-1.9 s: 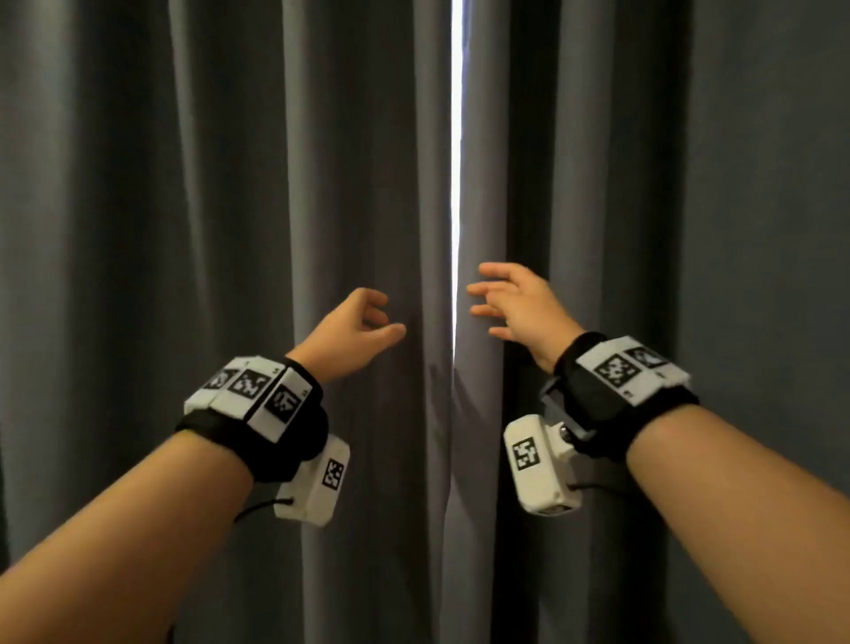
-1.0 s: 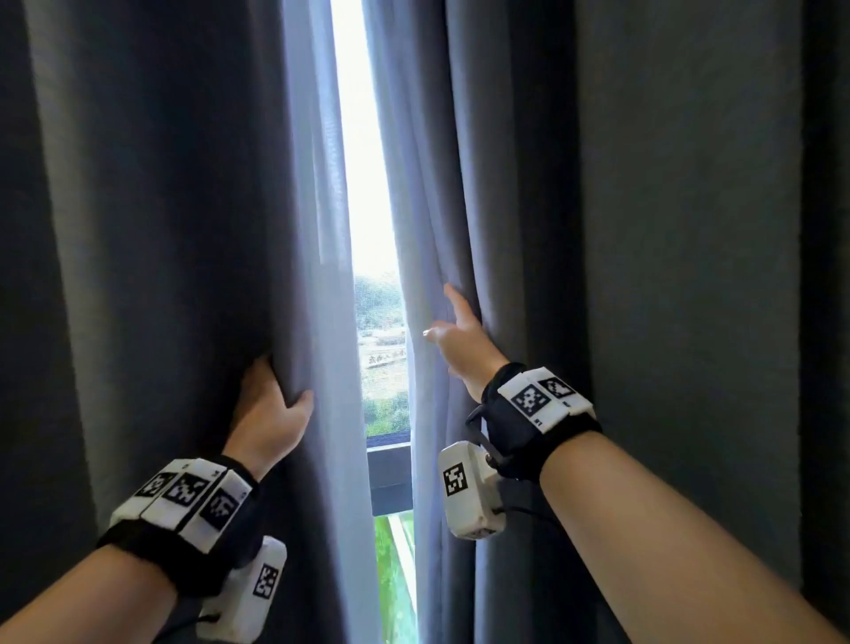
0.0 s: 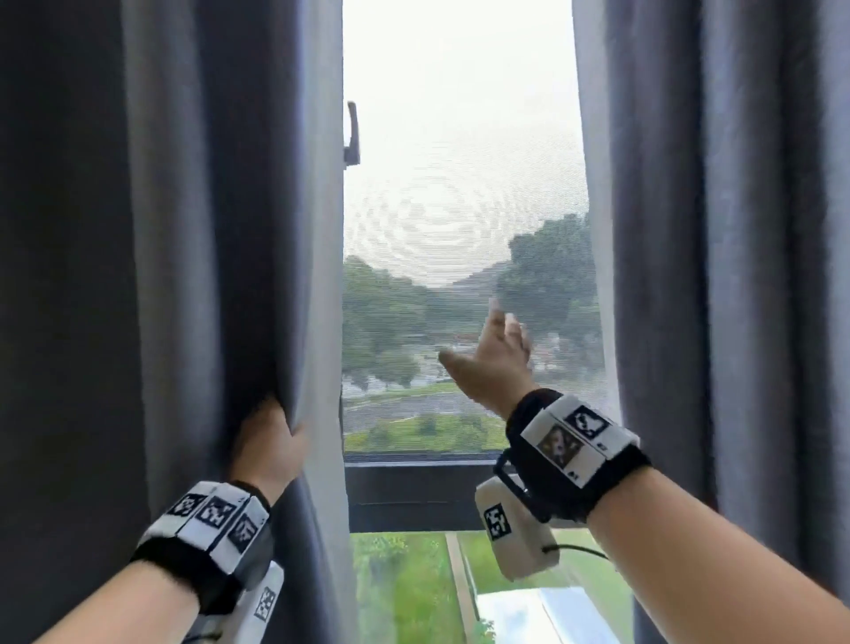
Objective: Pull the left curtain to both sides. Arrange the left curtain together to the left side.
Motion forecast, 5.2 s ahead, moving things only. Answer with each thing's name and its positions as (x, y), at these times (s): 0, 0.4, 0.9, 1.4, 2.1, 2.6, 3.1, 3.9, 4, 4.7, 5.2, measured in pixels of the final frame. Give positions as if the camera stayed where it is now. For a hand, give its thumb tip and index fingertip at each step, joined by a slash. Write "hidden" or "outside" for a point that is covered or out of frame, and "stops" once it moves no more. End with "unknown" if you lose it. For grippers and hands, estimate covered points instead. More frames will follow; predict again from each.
gray curtain with white sheer layer: (179, 292) outside outside outside outside outside outside outside outside outside outside
left hand: (301, 425)/(279, 416) (121, 468)/(91, 493) outside outside outside outside outside outside outside outside outside
right hand: (438, 350)/(497, 301) (188, 189)/(309, 200) outside outside outside/(21, 225) outside outside outside outside outside outside

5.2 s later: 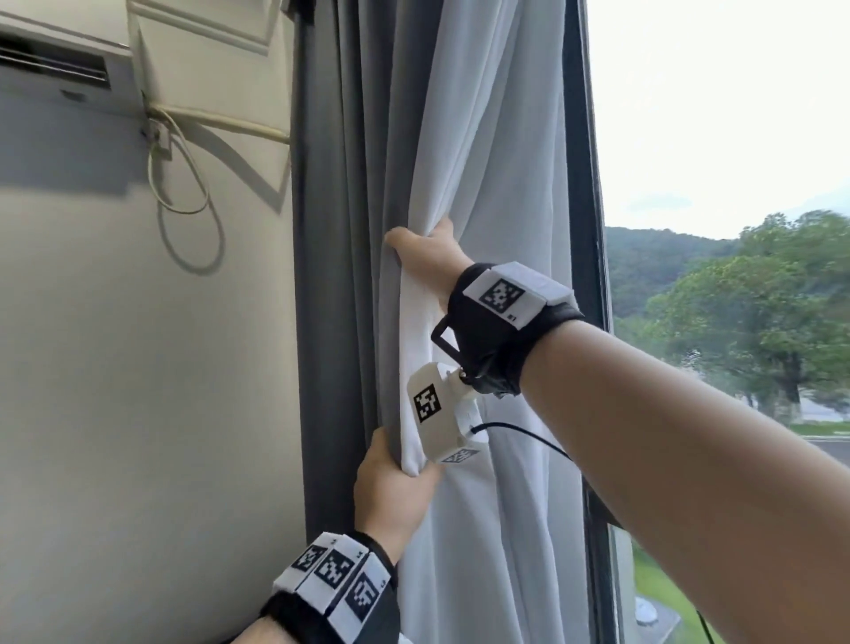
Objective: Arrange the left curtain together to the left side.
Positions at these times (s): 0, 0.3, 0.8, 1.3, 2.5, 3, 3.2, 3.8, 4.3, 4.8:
gray curtain with white sheer layer: (412, 319) (433, 311) (422, 303) (402, 319) (301, 313) (299, 314) (305, 310) (336, 310) (318, 312) (303, 308)
left hand: (436, 459)/(416, 436) (418, 447)/(408, 439) (394, 422)/(383, 413) (368, 411)/(351, 408) (275, 396)/(264, 397) (309, 374)/(300, 363) (327, 374)/(309, 360) (342, 367)/(328, 363) (314, 364)/(301, 363) (295, 363)/(289, 364)
right hand: (392, 235)/(432, 224) (437, 258)/(537, 198) (411, 258)/(493, 224) (377, 268)/(427, 241) (266, 271)/(334, 259) (282, 280)/(325, 267) (271, 278)/(309, 275) (340, 282)/(377, 249) (302, 279)/(356, 260) (279, 282)/(322, 267)

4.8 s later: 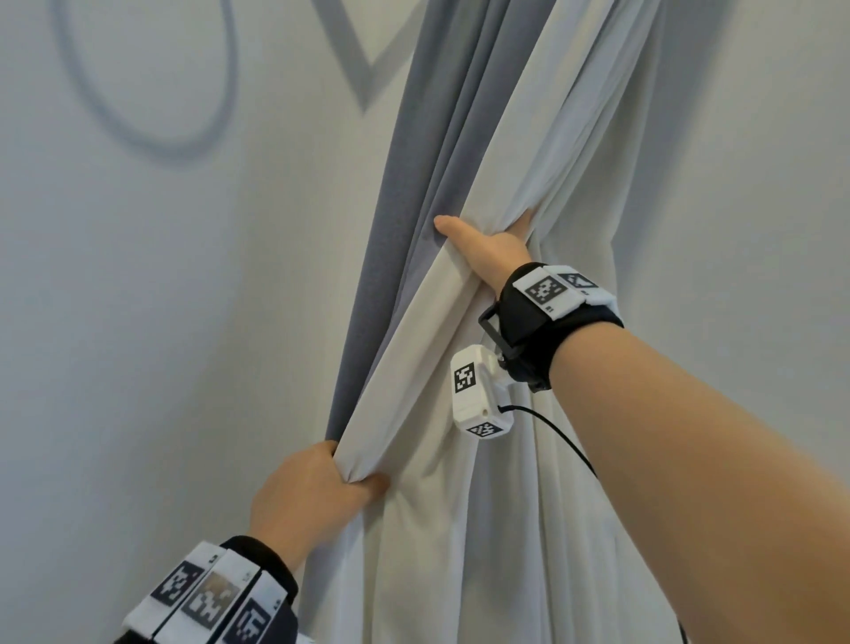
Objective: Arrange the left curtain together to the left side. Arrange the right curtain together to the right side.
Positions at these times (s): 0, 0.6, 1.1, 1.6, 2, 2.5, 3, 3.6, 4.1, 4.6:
gray curtain with white sheer layer: (452, 312) (462, 311) (497, 326) (668, 347) outside outside hidden hidden hidden hidden
left hand: (389, 472)/(355, 468) (394, 466)/(368, 465) (441, 520)/(409, 505) outside/(566, 641) unknown
right hand: (426, 214)/(500, 221) (454, 229)/(510, 219) (513, 225)/(536, 227) (727, 248)/(756, 199) unknown

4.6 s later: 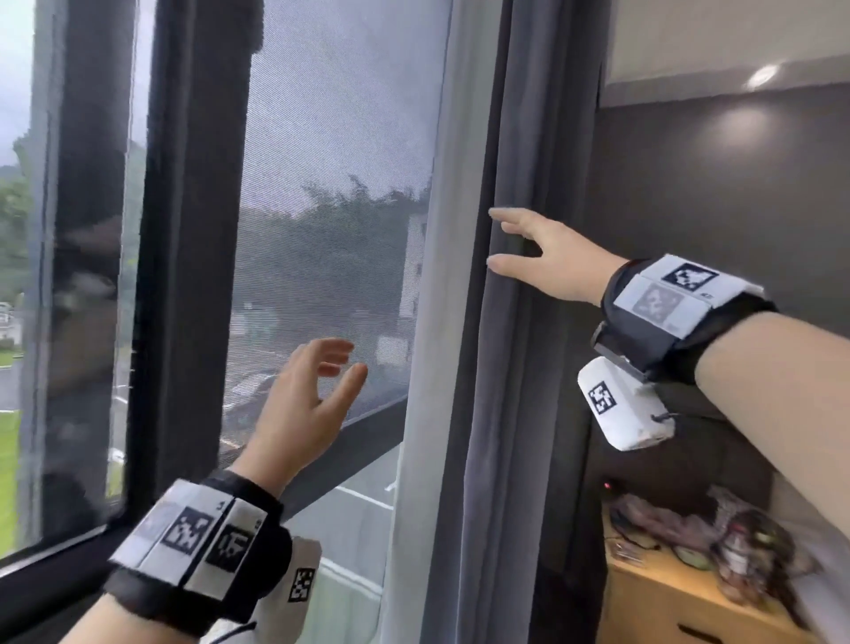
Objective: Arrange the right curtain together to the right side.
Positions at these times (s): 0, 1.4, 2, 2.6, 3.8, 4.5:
gray curtain with white sheer layer: (491, 332) (537, 299) (548, 308) (548, 303) (608, 323) (613, 318)
left hand: (363, 366)/(354, 346) (576, 391)/(574, 358) (584, 366)/(576, 346) (519, 345)/(508, 335) (588, 369)/(565, 343) (540, 358)/(546, 362)
right hand: (487, 261)/(489, 212) (586, 268)/(527, 255) (610, 272)/(590, 269) (610, 269)/(553, 241) (561, 285)/(578, 275) (588, 305)/(585, 277)

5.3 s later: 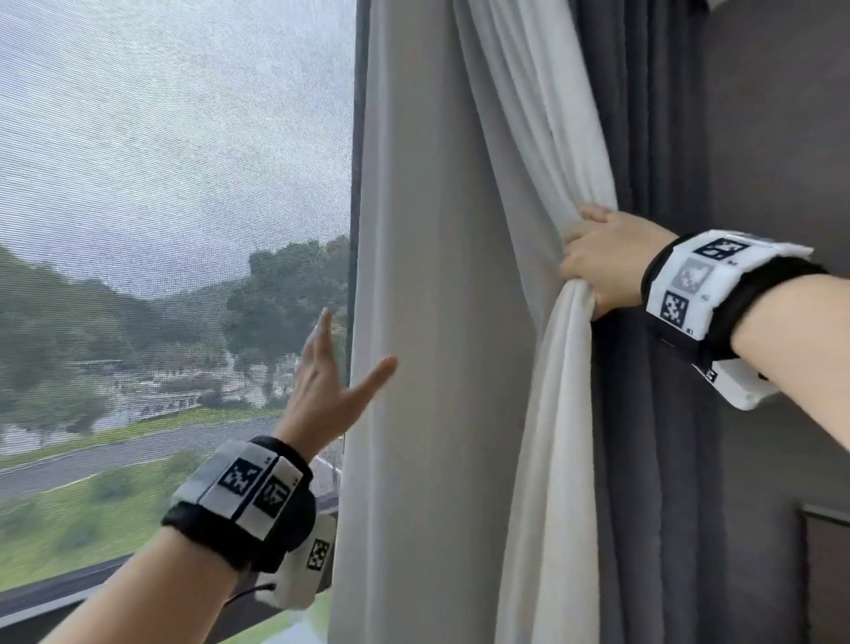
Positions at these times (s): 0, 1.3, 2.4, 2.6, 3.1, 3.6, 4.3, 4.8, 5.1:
gray curtain with white sheer layer: (545, 325) (651, 329) (644, 342) (646, 344) (643, 357) (633, 346) (677, 329) (710, 336) (700, 332)
left hand: (399, 366)/(331, 305) (669, 433)/(667, 430) (589, 379)/(544, 375) (635, 401)/(595, 379) (675, 413)/(613, 372) (658, 405)/(623, 380) (714, 395)/(684, 370) (732, 389)/(711, 369) (691, 366)/(635, 357)
right hand: (567, 325)/(573, 293) (687, 304)/(611, 280) (688, 315)/(651, 305) (678, 314)/(623, 290) (647, 309)/(584, 304) (646, 315)/(592, 304) (679, 314)/(628, 314) (721, 329)/(686, 315) (724, 324)/(692, 313)

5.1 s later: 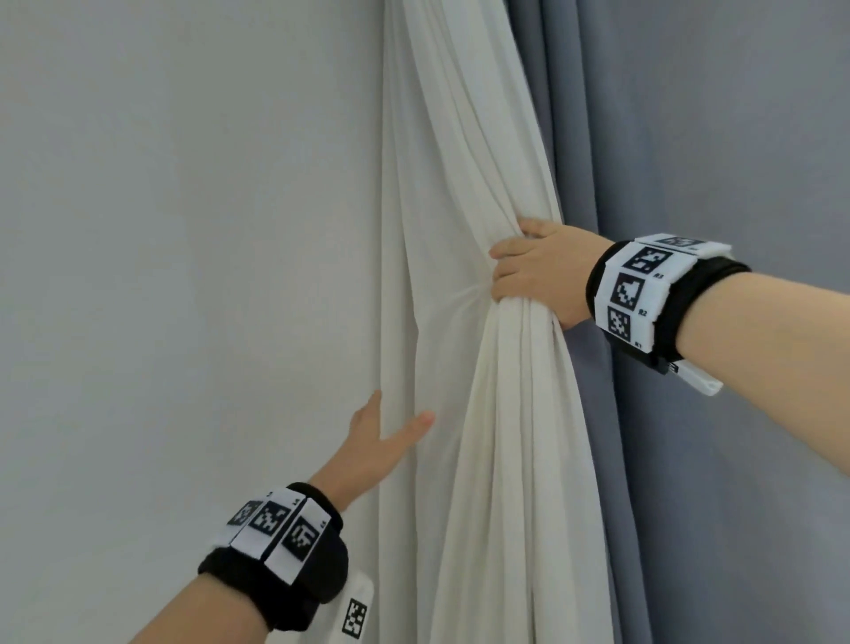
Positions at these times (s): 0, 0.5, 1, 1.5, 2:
gray curtain with white sheer layer: (505, 332) (525, 325) (558, 344) (557, 341) (544, 332)
left hand: (436, 411)/(384, 382) (563, 424)/(499, 371) (604, 406)/(530, 370) (626, 415)/(536, 374) (593, 430)/(527, 383)
right hand: (547, 316)/(491, 292) (571, 313)/(503, 283) (629, 318)/(561, 294) (594, 300)/(572, 233) (541, 289)/(611, 256)

